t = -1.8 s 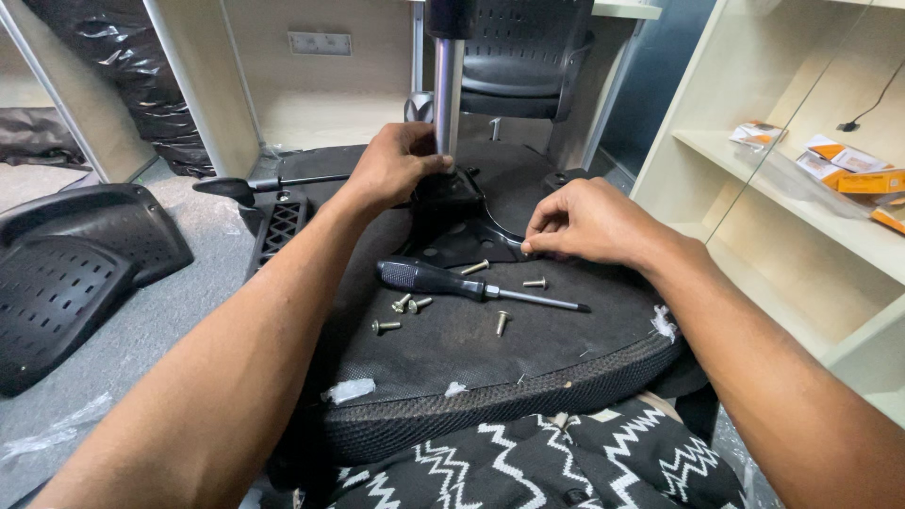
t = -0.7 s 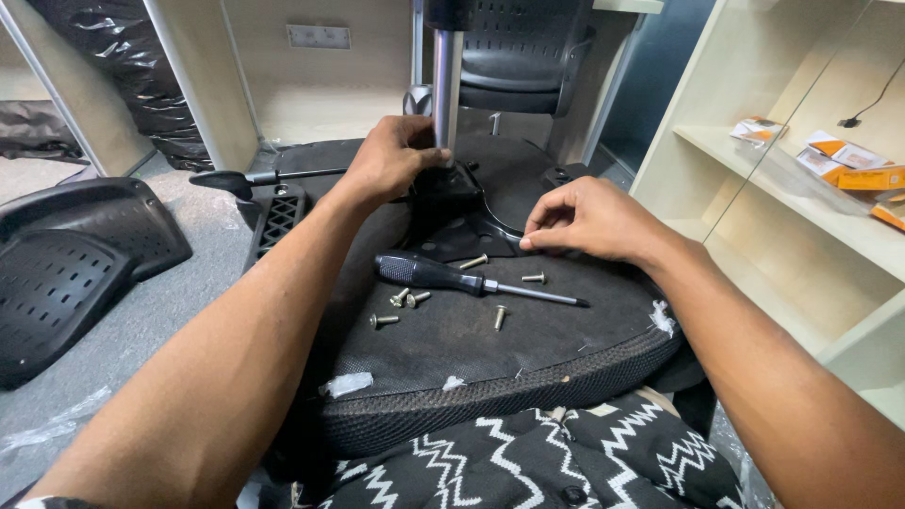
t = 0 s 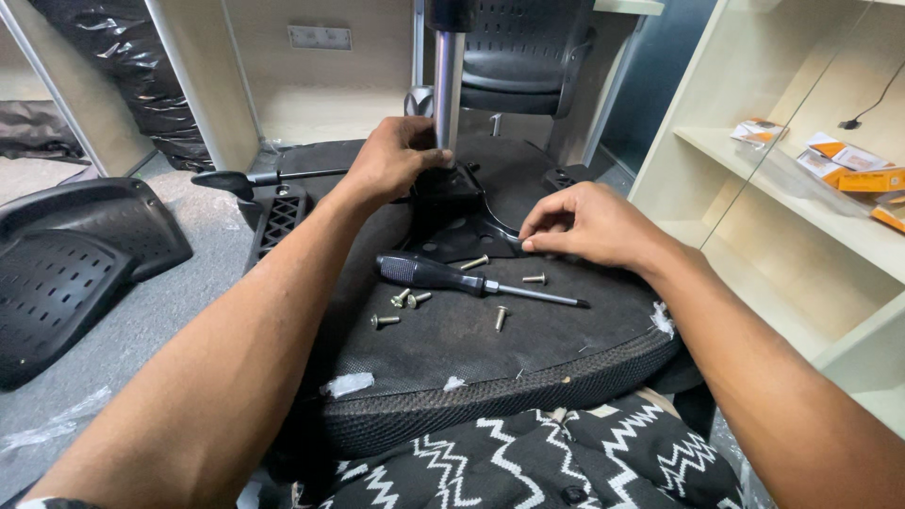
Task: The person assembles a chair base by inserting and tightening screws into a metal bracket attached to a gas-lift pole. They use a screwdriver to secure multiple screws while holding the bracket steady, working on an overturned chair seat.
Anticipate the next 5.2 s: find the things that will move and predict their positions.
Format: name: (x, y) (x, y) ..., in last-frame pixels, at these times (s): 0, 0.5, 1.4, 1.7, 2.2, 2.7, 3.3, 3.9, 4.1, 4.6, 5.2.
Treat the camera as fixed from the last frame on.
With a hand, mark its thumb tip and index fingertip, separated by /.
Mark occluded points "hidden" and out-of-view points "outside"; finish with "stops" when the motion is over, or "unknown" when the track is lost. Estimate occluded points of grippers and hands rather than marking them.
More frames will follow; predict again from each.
silver screw: (534, 279) (534, 279) (534, 279) (534, 279) (534, 279) (534, 279) (525, 263) (429, 263) (424, 272) (415, 245) (406, 246)
left hand: (448, 158)/(443, 134) (446, 158)/(441, 137) (446, 159)/(441, 134) (447, 160)/(442, 137) (445, 157)/(439, 134) (446, 159)/(441, 133) (447, 160)/(441, 134) (449, 158)/(446, 135) (447, 157)/(446, 135) (446, 158)/(438, 117) (383, 230)/(377, 227)
right hand: (527, 248)/(521, 240) (527, 242)/(525, 240) (528, 231)/(531, 230) (528, 243)/(532, 239) (527, 228)/(529, 229) (532, 227)/(534, 224) (539, 271)/(537, 265) (438, 273)/(443, 268) (436, 284)/(441, 279) (430, 242)/(424, 237) (416, 246)/(406, 237)

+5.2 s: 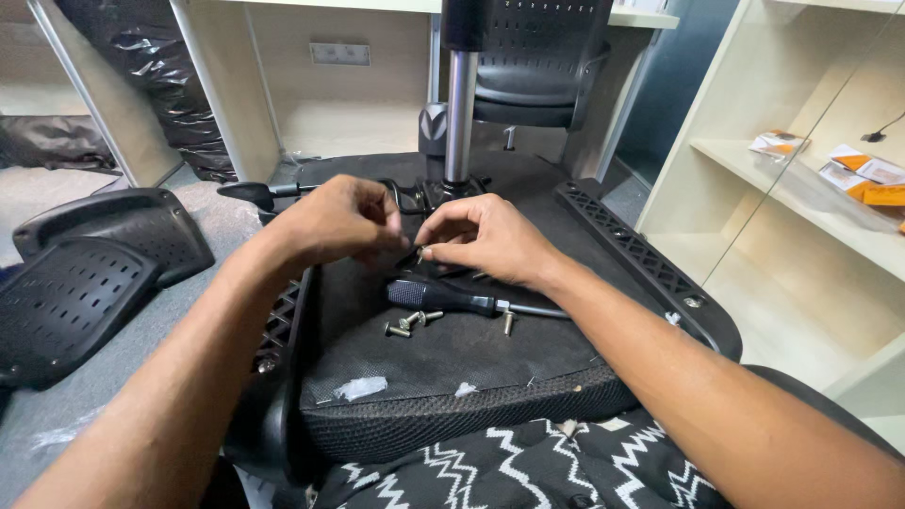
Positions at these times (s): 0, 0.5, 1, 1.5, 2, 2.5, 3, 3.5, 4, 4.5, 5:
silver screw: (420, 254) (410, 267) (407, 270) (404, 272) (399, 274) (396, 275) (398, 276) (397, 269) (497, 290) (509, 308) (509, 308)
black-handled screwdriver: (460, 300) (460, 300) (460, 300) (460, 300) (460, 300) (460, 300) (460, 300) (460, 300) (460, 300) (439, 297) (448, 304)
left hand: (398, 239)/(392, 236) (390, 292)/(388, 262) (387, 288)/(390, 265) (387, 279)/(392, 260) (390, 280)/(394, 261) (388, 281)/(394, 262) (389, 281)/(394, 265) (388, 280)/(391, 261) (391, 282)/(395, 256) (387, 279)/(394, 255) (386, 276)/(391, 257)
right hand: (430, 254)/(421, 246) (421, 266)/(410, 255) (417, 268)/(404, 256) (411, 267)/(399, 256) (411, 268)/(396, 256) (414, 272)/(393, 263) (416, 269)/(394, 262) (414, 259)/(399, 248) (505, 279)/(493, 272) (459, 289)/(442, 276) (472, 305)/(451, 291)

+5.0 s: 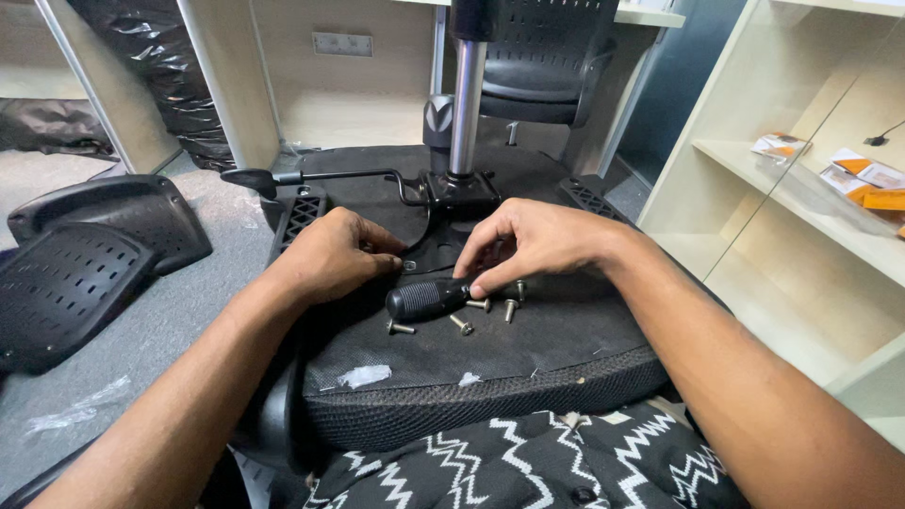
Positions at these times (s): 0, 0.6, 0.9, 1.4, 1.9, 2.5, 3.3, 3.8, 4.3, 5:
long silver screw: hidden (488, 265) (490, 265) (421, 242) (409, 259) (409, 264) stops
left hand: (392, 265)/(397, 247) (412, 258)/(394, 248) (411, 272)/(393, 246) (391, 276)/(398, 247) stops
right hand: (479, 295)/(457, 281) (488, 256)/(470, 250) (505, 265)/(495, 258) (433, 237)/(424, 225) (417, 244)/(403, 237) (417, 253)/(401, 246) (410, 256)/(413, 245) (409, 254)/(416, 241) (411, 255)/(412, 245) (415, 257)/(418, 248)

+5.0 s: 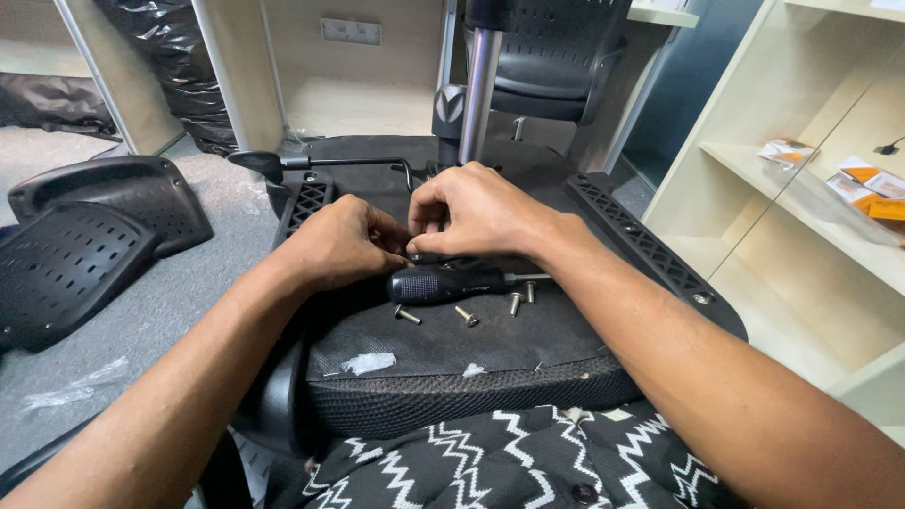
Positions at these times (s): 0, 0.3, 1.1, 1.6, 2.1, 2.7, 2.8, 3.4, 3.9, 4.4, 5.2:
silver screw: (513, 303) (513, 303) (513, 303) (513, 303) (513, 303) (513, 303) (513, 303) (518, 304) (532, 179) (500, 156) hidden
right hand: (424, 247)/(427, 239) (421, 248)/(429, 235) (421, 248)/(426, 242) (420, 249)/(438, 237) (416, 249)/(426, 239) (497, 235)/(500, 236) (518, 267)/(511, 264) (532, 306)/(507, 291) (545, 180)/(537, 176) (506, 153)/(502, 141) (502, 159)/(492, 148)

